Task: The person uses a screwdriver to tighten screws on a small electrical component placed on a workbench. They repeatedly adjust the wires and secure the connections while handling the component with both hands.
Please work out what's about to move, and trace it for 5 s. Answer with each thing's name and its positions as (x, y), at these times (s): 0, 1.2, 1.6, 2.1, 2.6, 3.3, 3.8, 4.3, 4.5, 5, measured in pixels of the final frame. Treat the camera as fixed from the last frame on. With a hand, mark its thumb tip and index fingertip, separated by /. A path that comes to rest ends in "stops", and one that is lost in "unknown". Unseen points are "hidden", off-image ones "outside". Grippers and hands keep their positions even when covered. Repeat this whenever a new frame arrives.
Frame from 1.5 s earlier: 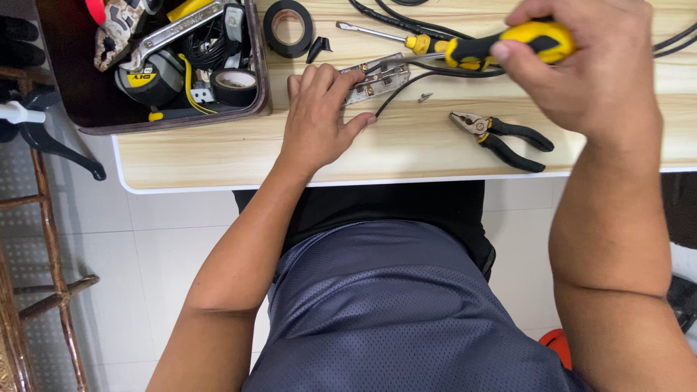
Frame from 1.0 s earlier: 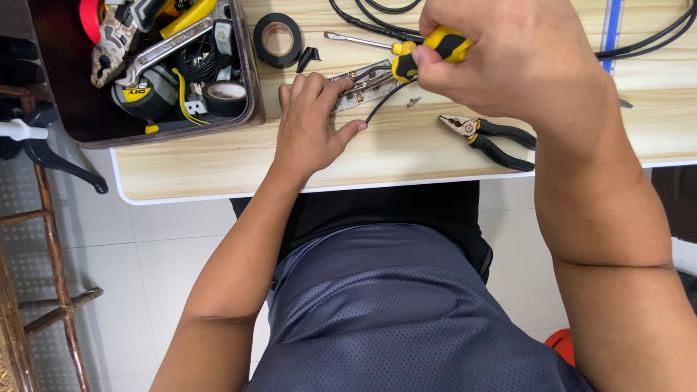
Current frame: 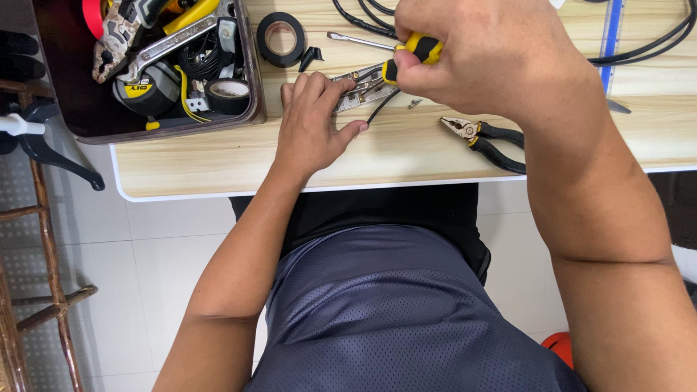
large yellow and black Phillips screwdriver: (399, 65) (379, 68) (370, 66) (378, 62) (380, 51) (397, 32) (393, 31) (393, 50) (390, 50) (383, 50)
left hand: (367, 132)/(352, 84) (366, 130)/(353, 84) (367, 130)/(359, 89) (367, 129)/(360, 88) (367, 131)/(358, 88) (366, 130)/(357, 89) (366, 131)/(357, 89) (366, 131)/(357, 89) (366, 131)/(359, 89) (366, 114)/(357, 75)
right hand: (404, 51)/(418, 43) (406, 28)/(415, 5) (387, 44)/(373, 43) (378, 34)/(373, 14) (384, 21)/(390, 8) (378, 42)/(396, 10) (383, 51)/(405, 2) (409, 28)/outside (417, 43)/(398, 23) (417, 45)/(378, 31)

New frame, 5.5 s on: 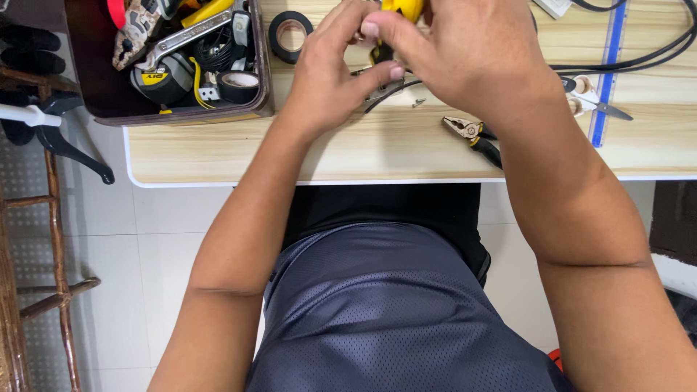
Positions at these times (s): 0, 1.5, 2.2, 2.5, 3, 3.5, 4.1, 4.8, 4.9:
large yellow and black Phillips screwdriver: (394, 15) hidden (390, 22) (399, 24) (397, 22) (456, 37) (451, 102) (418, 108) (418, 108)
small opened electrical socket block: (377, 91) (378, 93) (379, 94) (366, 87) (364, 84) (369, 83) stops
long black electrical cable: (572, 69) (572, 69) (572, 69) (572, 69) (572, 69) (572, 69) (572, 69) (523, 58) (523, 60)
left hand: (399, 69)/(384, 16) (394, 71)/outside (401, 63)/outside (368, 106)/(358, 55) (360, 116)/(355, 110) (360, 106)/(356, 103) stops

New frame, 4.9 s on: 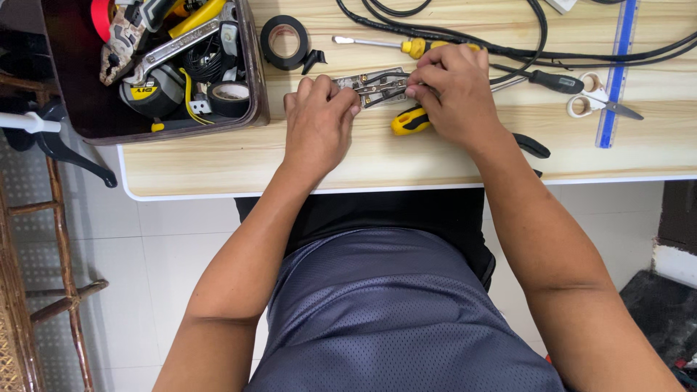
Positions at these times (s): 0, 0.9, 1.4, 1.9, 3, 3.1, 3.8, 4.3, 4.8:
small opened electrical socket block: (368, 88) (367, 89) (367, 91) (368, 92) (376, 94) (375, 93) (374, 95) (379, 98) (381, 97)
left hand: (356, 106)/(354, 107) (359, 106)/(352, 104) (361, 107)/(353, 104) (361, 107)/(353, 104) (363, 110)/(369, 111) (359, 108)/(367, 111) (364, 102)/(356, 79) (376, 103)/(370, 89) (377, 109)/(374, 98)
right hand: (407, 91)/(411, 85) (387, 99)/(396, 88) (385, 103)/(386, 92) (391, 105)/(395, 97) (393, 101)/(397, 96) (393, 100)/(397, 96) (392, 88)/(396, 82) stops

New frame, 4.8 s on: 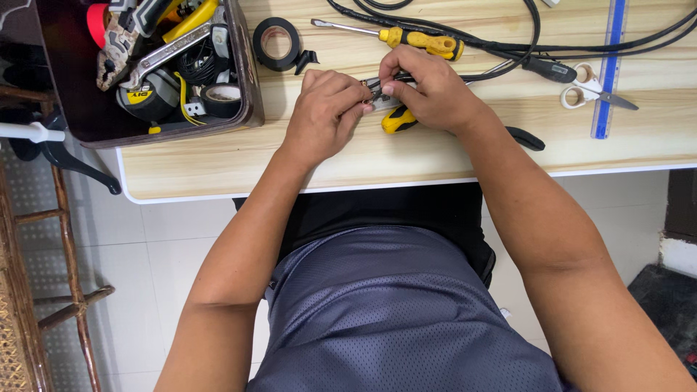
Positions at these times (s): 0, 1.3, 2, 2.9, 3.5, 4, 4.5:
left hand: (371, 105)/(367, 95) (364, 109)/(361, 91) (364, 108)/(367, 98) (357, 110)/(374, 95) stops
right hand: (382, 88)/(387, 79) (392, 95)/(381, 97) (397, 94)/(387, 93) (395, 96)/(389, 93) (394, 92)/(384, 93) (394, 84)/(389, 81) (389, 83)/(391, 77)

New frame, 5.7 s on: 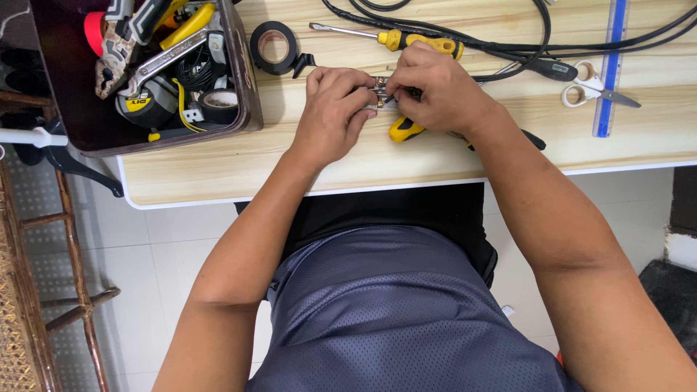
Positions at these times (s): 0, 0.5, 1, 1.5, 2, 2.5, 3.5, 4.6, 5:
large yellow and black Phillips screwdriver: (411, 128) (411, 128) (411, 128) (414, 123) (414, 124) (425, 120) (413, 123) stops
right hand: (398, 96)/(391, 93) (400, 92)/(393, 89) (399, 95)/(399, 86) (419, 140)/(405, 112) (417, 140)/(398, 95) (412, 142)/(415, 97) (398, 82)/(402, 77) (401, 86)/(406, 71) (398, 95)/(400, 81)

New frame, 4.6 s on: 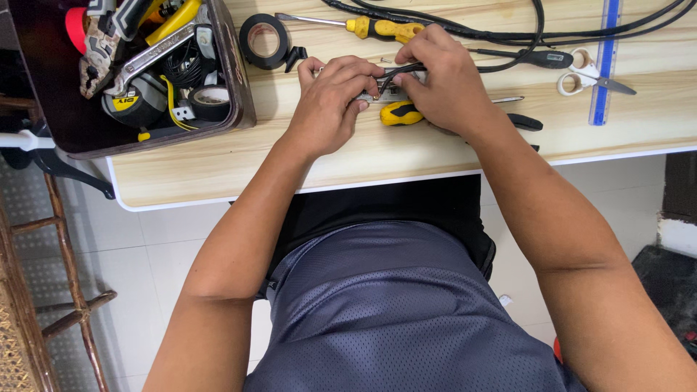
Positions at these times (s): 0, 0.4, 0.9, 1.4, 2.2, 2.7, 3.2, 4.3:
large yellow and black Phillips screwdriver: (409, 112) (409, 112) (409, 112) (409, 112) (409, 112) (414, 118) (415, 114) (500, 33)
right hand: (397, 77)/(402, 62) (394, 87)/(396, 73) (392, 84)/(398, 73) (394, 91)/(399, 79) (396, 88)/(403, 71) (415, 134)/(407, 105) (419, 134)/(410, 104) (503, 56)/outside

